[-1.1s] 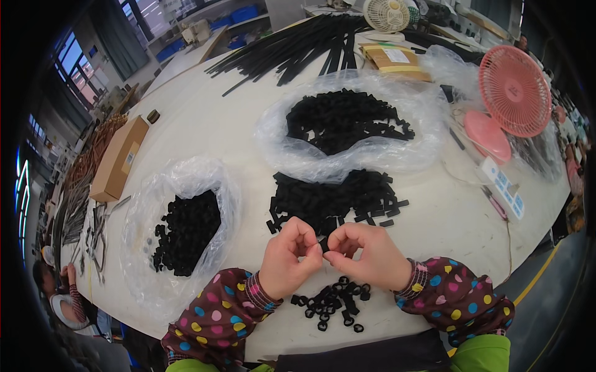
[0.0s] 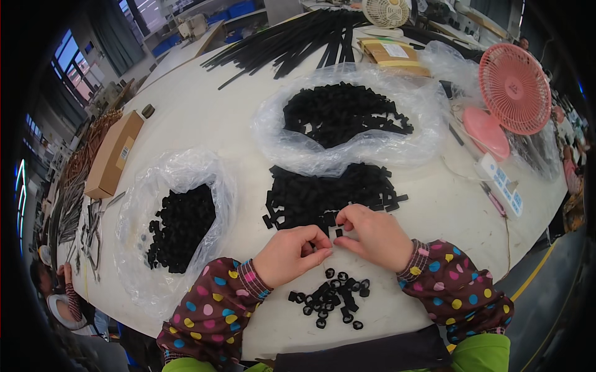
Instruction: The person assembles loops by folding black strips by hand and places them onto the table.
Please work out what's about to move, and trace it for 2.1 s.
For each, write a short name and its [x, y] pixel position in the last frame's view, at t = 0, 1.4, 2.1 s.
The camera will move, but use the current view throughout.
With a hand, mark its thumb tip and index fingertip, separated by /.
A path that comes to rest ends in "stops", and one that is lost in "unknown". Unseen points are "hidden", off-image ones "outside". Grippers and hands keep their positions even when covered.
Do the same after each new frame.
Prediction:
short black strip: [339, 232] [326, 238] [331, 250]
left hand: [327, 254]/[324, 247] [315, 243]/[315, 239] [321, 240]/[329, 242]
right hand: [340, 240]/[346, 229] [331, 244]/[332, 238] [337, 254]/[338, 252]

